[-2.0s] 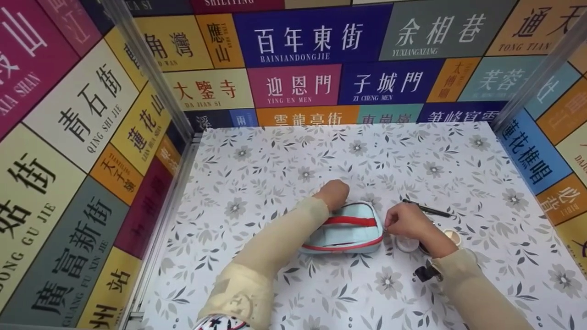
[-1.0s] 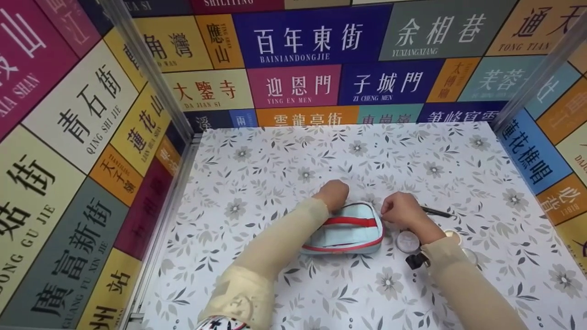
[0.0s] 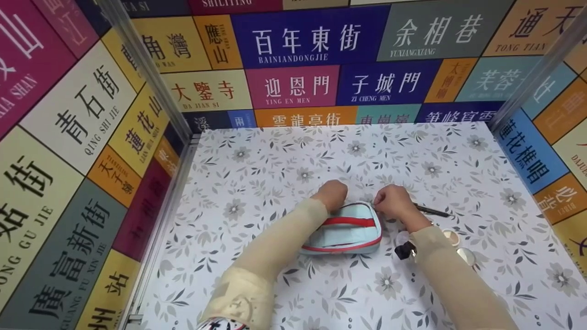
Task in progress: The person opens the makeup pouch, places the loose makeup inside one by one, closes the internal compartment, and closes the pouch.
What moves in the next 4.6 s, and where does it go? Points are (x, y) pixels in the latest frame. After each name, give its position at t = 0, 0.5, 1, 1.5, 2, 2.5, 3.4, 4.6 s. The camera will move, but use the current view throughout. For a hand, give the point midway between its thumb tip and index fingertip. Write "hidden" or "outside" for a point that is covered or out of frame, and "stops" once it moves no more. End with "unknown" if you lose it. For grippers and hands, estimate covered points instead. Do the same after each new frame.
left hand: (345, 195) (346, 195) (346, 194) (346, 195) (346, 194) (345, 197) (317, 193) (297, 218)
right hand: (381, 203) (378, 199) (373, 197) (365, 194) (364, 195) (368, 199) (381, 207) (383, 223)

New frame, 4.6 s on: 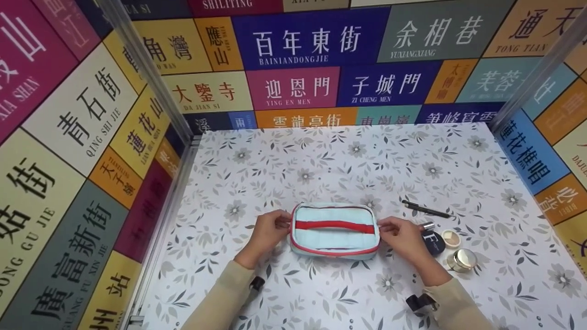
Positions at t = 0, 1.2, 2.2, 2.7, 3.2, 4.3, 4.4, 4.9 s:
left hand: (298, 219) (298, 213) (298, 193) (298, 183) (300, 189) (327, 181) stops
right hand: (384, 224) (380, 233) (385, 203) (378, 188) (373, 198) (402, 197) (410, 196) (441, 201)

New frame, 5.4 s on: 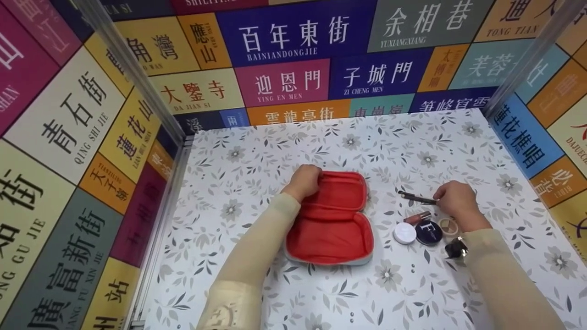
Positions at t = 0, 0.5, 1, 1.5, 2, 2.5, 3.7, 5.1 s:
black makeup brush: (425, 200) (425, 200) (425, 201) (426, 200) (425, 202) (425, 203) (408, 185) (365, 178)
right hand: (443, 196) (441, 198) (442, 199) (442, 200) (441, 201) (441, 201) (423, 184) (384, 175)

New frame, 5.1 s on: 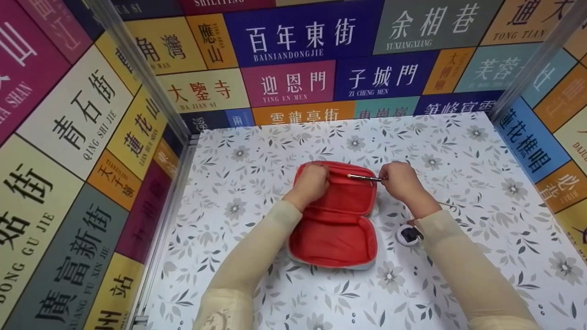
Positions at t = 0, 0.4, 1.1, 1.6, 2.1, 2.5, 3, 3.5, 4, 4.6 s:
black makeup brush: (369, 179) (366, 177) (362, 177) (362, 177) (359, 178) (357, 180) (351, 184) (345, 186) stops
right hand: (388, 176) (386, 173) (381, 171) (377, 170) (370, 172) (367, 173) (363, 174) stops

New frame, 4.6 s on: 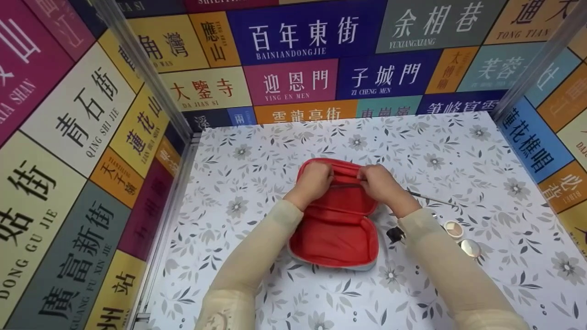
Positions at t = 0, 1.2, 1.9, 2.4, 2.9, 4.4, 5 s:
right hand: (366, 176) (386, 175) (417, 175) (428, 178) (439, 183) (455, 199) (456, 200)

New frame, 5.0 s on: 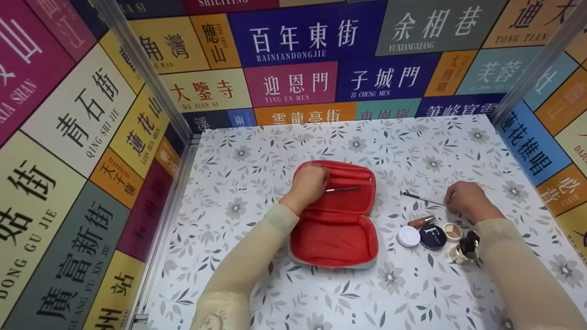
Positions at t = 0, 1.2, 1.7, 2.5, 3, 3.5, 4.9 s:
white and silver makeup brush: (426, 200) (427, 196) (427, 192) (405, 177) (388, 175) (376, 177) (364, 179)
right hand: (454, 202) (452, 200) (452, 195) (432, 180) (412, 176) (401, 175) (379, 173)

